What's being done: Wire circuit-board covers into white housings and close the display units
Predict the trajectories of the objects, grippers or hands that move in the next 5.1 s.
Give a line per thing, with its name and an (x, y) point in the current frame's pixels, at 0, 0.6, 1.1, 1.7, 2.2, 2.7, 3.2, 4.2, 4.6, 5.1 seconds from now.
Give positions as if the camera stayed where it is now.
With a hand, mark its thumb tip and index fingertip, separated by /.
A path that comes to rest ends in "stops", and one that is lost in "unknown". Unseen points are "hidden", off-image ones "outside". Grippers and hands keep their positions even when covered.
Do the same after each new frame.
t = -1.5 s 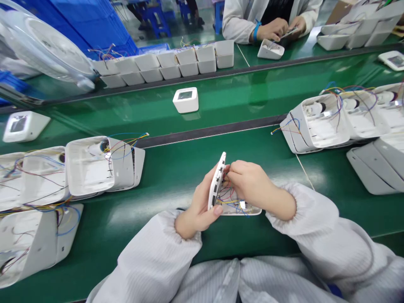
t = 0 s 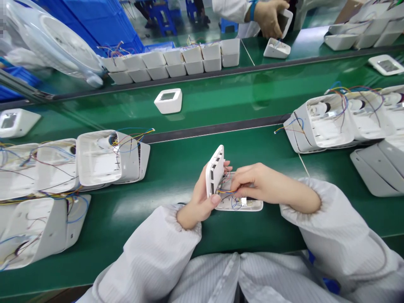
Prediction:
white display cover with circuit board: (215, 172) (224, 177) (233, 180) (246, 193) (249, 197) (230, 182) (224, 189) (228, 184) (214, 164) (219, 178)
white housing with wires: (239, 198) (239, 198) (245, 195) (249, 196) (249, 200) (225, 171) (219, 176) (223, 172) (217, 152) (216, 166)
left hand: (218, 199)/(223, 163) (230, 206)/(225, 162) (239, 205)/(232, 165) (236, 214)/(248, 181) (250, 233)/(247, 175) (232, 189)/(221, 158) (223, 183)/(218, 182) (215, 177)/(219, 174) (189, 164)/(198, 157) (218, 176)/(195, 148)
right hand: (235, 195)/(232, 198) (236, 184)/(235, 184) (240, 177)/(237, 178) (246, 182)/(242, 183) (229, 162)/(227, 160) (235, 158)/(233, 152) (237, 169)/(232, 152) (228, 168)/(231, 157) (223, 181)/(221, 156) (226, 182)/(223, 159)

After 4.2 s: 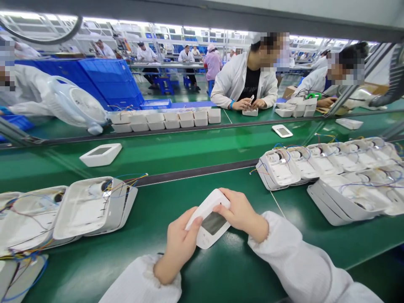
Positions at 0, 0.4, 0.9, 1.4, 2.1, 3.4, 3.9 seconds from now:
white display cover with circuit board: (211, 221) (200, 204) (204, 216) (202, 224) (201, 222) (195, 148) (195, 148)
white housing with wires: (207, 210) (203, 194) (202, 206) (201, 214) (199, 213) (197, 154) (197, 154)
white housing with wires: (5, 278) (5, 278) (5, 278) (5, 278) (5, 278) (5, 278) outside
left hand: (200, 217)/(205, 214) (179, 206)/(186, 198) (203, 216)/(185, 191) (209, 219)/(194, 204) (207, 218)/(193, 202) (196, 226)/(195, 220) outside
right hand: (212, 207)/(215, 197) (208, 220)/(206, 196) (210, 221)/(208, 199) (209, 221)/(204, 206) (209, 221)/(205, 204) (211, 185)/(211, 183) (212, 186)/(211, 184)

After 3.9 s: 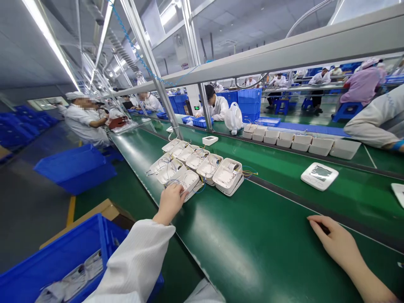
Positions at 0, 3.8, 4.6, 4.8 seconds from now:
white display cover with circuit board: (400, 194) (335, 209) stops
white housing with wires: (185, 183) (316, 270) stops
left hand: (186, 191)/(182, 194) (174, 41)/(169, 37) (234, 236)/(239, 206) (228, 213)/(231, 192)
right hand: (311, 222)/(307, 219) (345, 221)/(346, 219) (216, 297)/(212, 287) (252, 253)/(266, 263)

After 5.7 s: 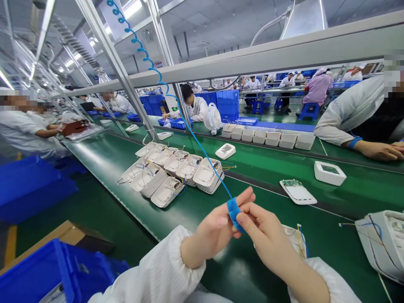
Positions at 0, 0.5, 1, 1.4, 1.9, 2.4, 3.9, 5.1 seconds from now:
white display cover with circuit board: (298, 191) (298, 191) (294, 187) (276, 179) (257, 202) (261, 211) (264, 216) (265, 221)
left hand: (232, 223)/(251, 194) (263, 185)/(262, 174) (268, 212)/(273, 210) (264, 204)/(272, 197) (251, 192)/(269, 197) (260, 209)/(275, 207) (267, 224)/(277, 212) (268, 227)/(275, 217)
right hand: (237, 213)/(235, 225) (224, 232)/(223, 233) (284, 190)/(297, 186) (269, 190)/(283, 187) (312, 228)/(307, 231) (280, 220)/(276, 224) (282, 217)/(283, 223) (276, 218)/(282, 207)

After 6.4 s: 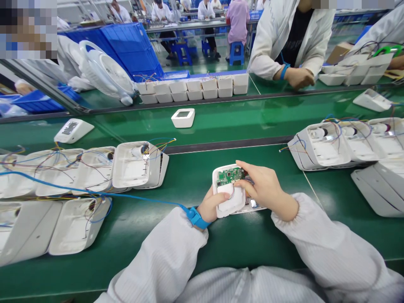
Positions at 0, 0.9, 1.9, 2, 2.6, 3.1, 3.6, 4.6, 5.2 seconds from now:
white display cover with circuit board: (229, 189) (234, 183) (219, 180) (219, 180) (221, 179) (223, 178) (223, 177) (228, 179) (230, 179)
left hand: (233, 196)/(238, 176) (245, 200)/(231, 162) (228, 202)/(226, 169) (227, 202)/(226, 168) (227, 202)/(228, 171) (231, 200)/(231, 169) (227, 196)/(228, 168) (234, 199)/(229, 165) (236, 200)/(230, 166)
right hand: (235, 181)/(237, 164) (235, 190)/(232, 187) (231, 183)/(235, 183) (231, 183)/(234, 183) (232, 182)/(230, 181) (233, 181)/(234, 184) (232, 182)/(233, 183) (242, 190)/(239, 180) (244, 190)/(237, 191)

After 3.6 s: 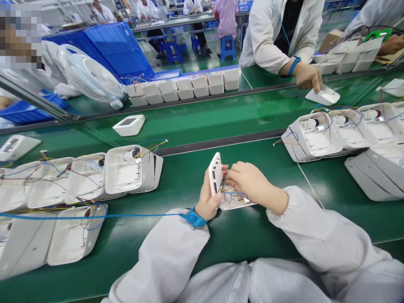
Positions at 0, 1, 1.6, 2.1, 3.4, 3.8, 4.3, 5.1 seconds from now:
white display cover with circuit board: (215, 175) (220, 176) (222, 177) (232, 180) (236, 191) (233, 189) (239, 194) (229, 181)
white housing with wires: (237, 194) (237, 194) (237, 194) (247, 194) (238, 180) (230, 179) (235, 186) (221, 172)
left hand: (220, 194)/(221, 165) (228, 196)/(221, 163) (229, 197)/(222, 163) (241, 202)/(228, 164) (228, 184)/(225, 165) (224, 182)/(226, 182) (229, 187)/(229, 190) (214, 178)/(220, 173)
right hand: (226, 179)/(228, 180) (236, 186)/(233, 177) (238, 186)/(232, 188) (240, 179)/(241, 182) (231, 166)/(232, 167) (231, 169)/(230, 161) (231, 167)/(236, 172) (238, 165)/(230, 154)

